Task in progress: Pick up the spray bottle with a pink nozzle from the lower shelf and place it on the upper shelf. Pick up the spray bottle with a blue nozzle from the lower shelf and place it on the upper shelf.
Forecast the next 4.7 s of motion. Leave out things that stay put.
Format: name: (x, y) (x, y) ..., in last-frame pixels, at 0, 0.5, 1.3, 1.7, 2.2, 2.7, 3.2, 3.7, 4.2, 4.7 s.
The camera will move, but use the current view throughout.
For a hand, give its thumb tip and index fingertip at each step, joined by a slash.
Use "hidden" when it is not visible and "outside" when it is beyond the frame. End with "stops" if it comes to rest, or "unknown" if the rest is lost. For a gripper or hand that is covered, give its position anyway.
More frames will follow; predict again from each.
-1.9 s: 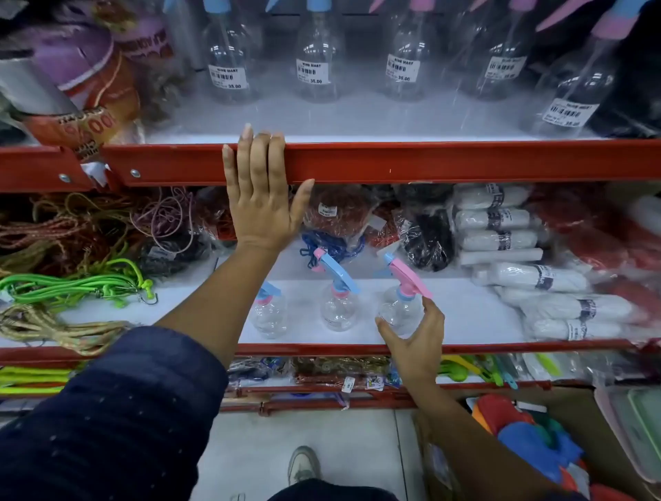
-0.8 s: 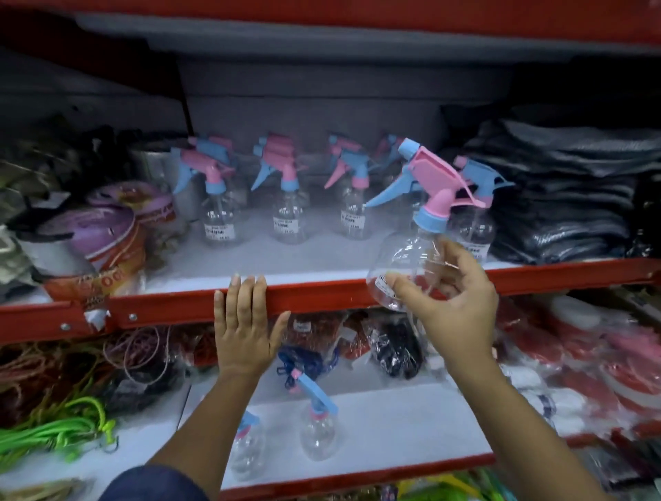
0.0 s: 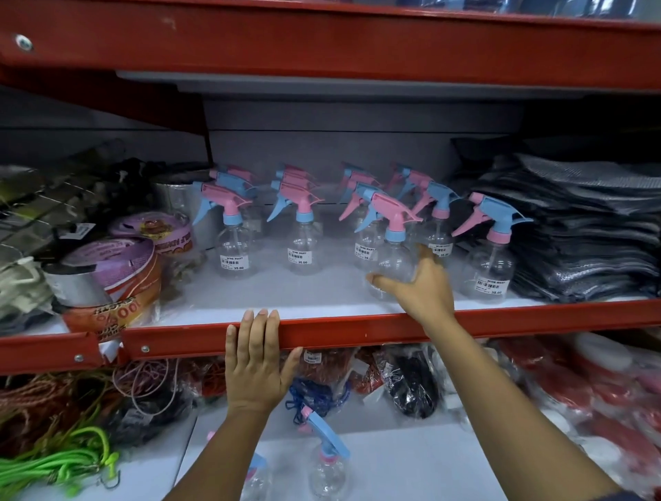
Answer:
clear spray bottle with blue head and pink trigger: (327, 462) (327, 462) (327, 462) (327, 462) (327, 462) (331, 456) (344, 430) (320, 276) (306, 250) (305, 248)
left hand: (293, 338)/(266, 306) (294, 337)/(266, 305) (294, 338)/(267, 306) (294, 336)/(267, 305) (294, 339)/(269, 309) (295, 339)/(267, 308) (291, 341)/(267, 307) (247, 339)/(222, 306) (248, 337)/(224, 307) (248, 330)/(223, 301)
right hand: (368, 272)/(410, 253) (372, 267)/(412, 254) (362, 262)/(396, 247) (373, 302)/(406, 269) (334, 474)/(356, 429) (317, 488)/(335, 445) (327, 472)/(350, 415) (297, 319)/(320, 269) (282, 264)/(309, 244) (272, 269)/(318, 240)

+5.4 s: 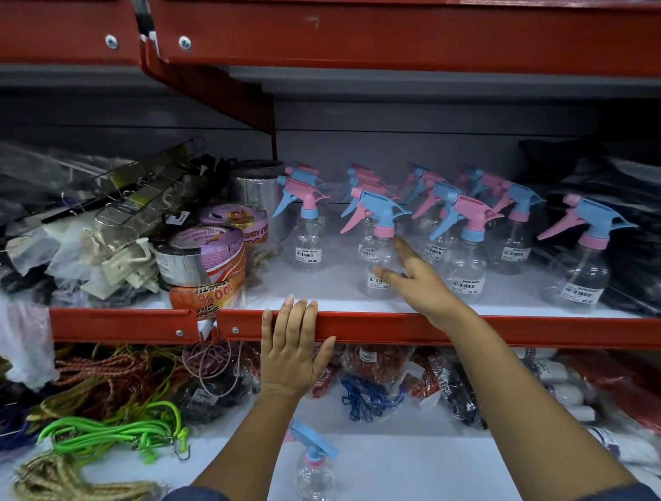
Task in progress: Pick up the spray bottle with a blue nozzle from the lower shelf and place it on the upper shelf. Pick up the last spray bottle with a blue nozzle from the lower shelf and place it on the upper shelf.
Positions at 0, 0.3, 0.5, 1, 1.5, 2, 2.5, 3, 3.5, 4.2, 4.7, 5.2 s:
clear spray bottle with blue head and pink trigger: (314, 468) (314, 468) (314, 468) (314, 468) (314, 468) (348, 465) (393, 380) (341, 250) (305, 246) (306, 247) (304, 246) (300, 248)
left hand: (329, 327)/(306, 296) (329, 326)/(306, 296) (329, 326)/(307, 296) (328, 327)/(307, 298) (327, 330)/(306, 301) (327, 329)/(307, 299) (300, 330)/(278, 296) (295, 328)/(278, 296) (296, 328)/(279, 295) (296, 329)/(280, 297) (287, 304)/(272, 278) (272, 233)/(295, 267)
right hand: (374, 268)/(390, 230) (374, 268)/(392, 232) (372, 264)/(401, 229) (377, 381)/(396, 339) (305, 492)/(333, 440) (331, 493)/(357, 449) (375, 420)/(401, 367) (318, 282)/(346, 247) (283, 261)/(315, 238) (286, 267)/(320, 243) (298, 257)/(322, 242) (318, 257)/(319, 256)

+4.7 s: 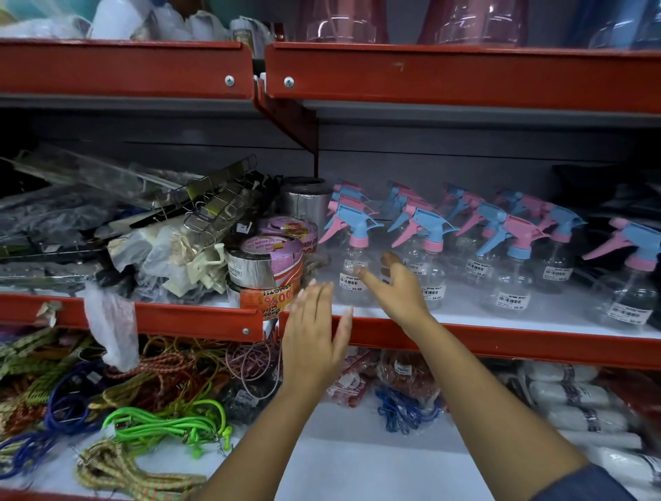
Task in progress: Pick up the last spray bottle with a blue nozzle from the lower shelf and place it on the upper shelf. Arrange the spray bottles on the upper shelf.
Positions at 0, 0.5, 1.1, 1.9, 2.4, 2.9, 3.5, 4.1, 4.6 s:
clear spray bottle with blue head and pink trigger: (635, 280) (635, 280) (635, 280) (635, 280) (635, 280) (635, 280) (635, 280) (629, 281) (596, 275)
left hand: (348, 308)/(331, 285) (340, 243)/(355, 275) (344, 253)/(350, 275) (427, 236)/(410, 254) (437, 238)/(414, 250) (543, 249)/(516, 247) (544, 249)/(504, 256) (644, 256)/(602, 263) (631, 249)/(584, 262)
right hand: (356, 267)/(374, 254) (373, 267)/(371, 266) (426, 268)/(425, 259) (452, 278)/(448, 267) (465, 277)/(469, 255) (537, 275)/(544, 256) (536, 287)/(534, 258) (660, 293)/outside (614, 287)/(613, 263)

